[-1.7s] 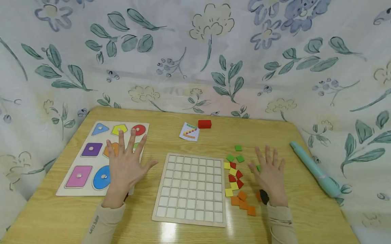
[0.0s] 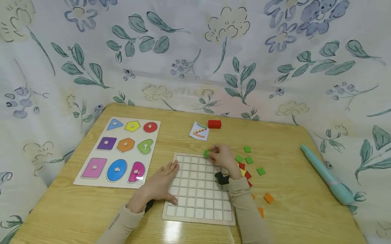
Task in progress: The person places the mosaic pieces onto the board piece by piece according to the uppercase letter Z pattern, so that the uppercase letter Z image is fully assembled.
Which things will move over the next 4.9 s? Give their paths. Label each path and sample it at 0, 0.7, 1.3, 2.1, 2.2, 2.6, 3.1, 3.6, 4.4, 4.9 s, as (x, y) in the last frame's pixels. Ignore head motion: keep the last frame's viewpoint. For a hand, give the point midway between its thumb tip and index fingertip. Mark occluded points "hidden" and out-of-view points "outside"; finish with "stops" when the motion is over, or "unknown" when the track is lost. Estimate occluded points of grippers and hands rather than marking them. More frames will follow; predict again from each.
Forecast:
green square tile: (206, 154) (186, 159) stops
green square tile: (239, 159) (239, 159) (239, 159) (209, 154) (202, 156) (194, 160) stops
green square tile: (247, 149) (247, 149) (247, 149) (247, 149) (247, 149) (247, 149) (247, 149) (248, 148) (234, 148) (205, 157)
right hand: (205, 153) (183, 156) (233, 151) (207, 153) (200, 154) (191, 157) (218, 144) (244, 147) (232, 148) (202, 157)

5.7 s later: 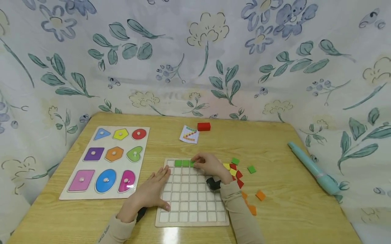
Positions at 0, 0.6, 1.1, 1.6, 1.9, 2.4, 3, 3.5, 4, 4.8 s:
green square tile: (235, 161) (235, 160) (230, 158) (202, 162) stops
green square tile: (251, 169) (251, 169) (251, 169) (251, 169) (251, 169) (247, 167) (244, 165) (227, 157) (212, 158) (208, 163)
right hand: (190, 162) (232, 158) (226, 157) (198, 160) (197, 161) (232, 155) (241, 166) (223, 156) (207, 158) (223, 159)

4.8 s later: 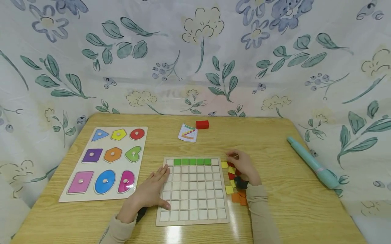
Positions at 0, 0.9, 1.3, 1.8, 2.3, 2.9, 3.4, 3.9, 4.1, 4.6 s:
yellow square tile: (224, 164) (224, 159) (203, 165) (201, 169) stops
yellow square tile: (232, 170) (232, 170) (232, 170) (232, 170) (232, 170) (229, 172) (226, 171) (225, 171) (224, 172) (206, 167)
red quarter-circle tile: (231, 164) (236, 163) stops
right hand: (222, 157) (221, 159) (200, 164) (200, 165) (227, 165) (226, 168) (225, 172) (220, 173) (219, 172) (202, 166)

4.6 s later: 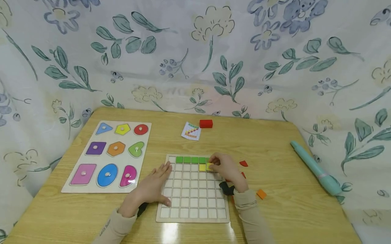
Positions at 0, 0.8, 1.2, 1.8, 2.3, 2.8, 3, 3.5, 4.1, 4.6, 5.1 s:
yellow square tile: (210, 167) (194, 175) stops
yellow square tile: (237, 186) (237, 186) (237, 186) (237, 187) (237, 186) (228, 171) (213, 169) (187, 179) (185, 183) stops
right hand: (206, 165) (188, 172) (205, 168) (233, 185) (234, 185) (225, 171) (210, 169) (183, 178) (181, 182) (210, 173) (228, 184)

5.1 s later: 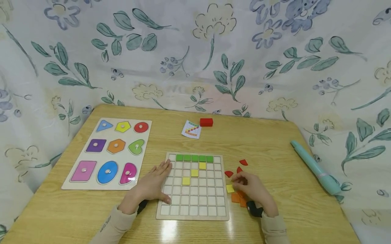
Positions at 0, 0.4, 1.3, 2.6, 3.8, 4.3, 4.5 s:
yellow square tile: (230, 188) (230, 188) (224, 169) (178, 191) stops
red quarter-circle tile: (243, 162) (243, 162) (243, 162) (243, 162) (221, 161) (210, 167) (210, 167)
right hand: (228, 182) (228, 188) (222, 170) (201, 166) (218, 159) (207, 165) (209, 164)

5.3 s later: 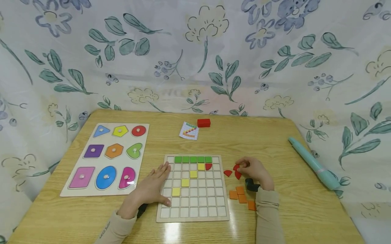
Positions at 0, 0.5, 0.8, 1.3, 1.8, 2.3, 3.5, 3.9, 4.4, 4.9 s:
red quarter-circle tile: (236, 167) (232, 162) (218, 166) (202, 175) stops
red quarter-circle tile: (228, 173) (228, 173) (228, 173) hidden hidden hidden (225, 168) (207, 174) (194, 182) (193, 182)
right hand: (233, 167) (229, 160) (214, 161) (199, 171) (193, 176) (200, 169) (221, 169) (205, 172) (191, 180) (210, 172)

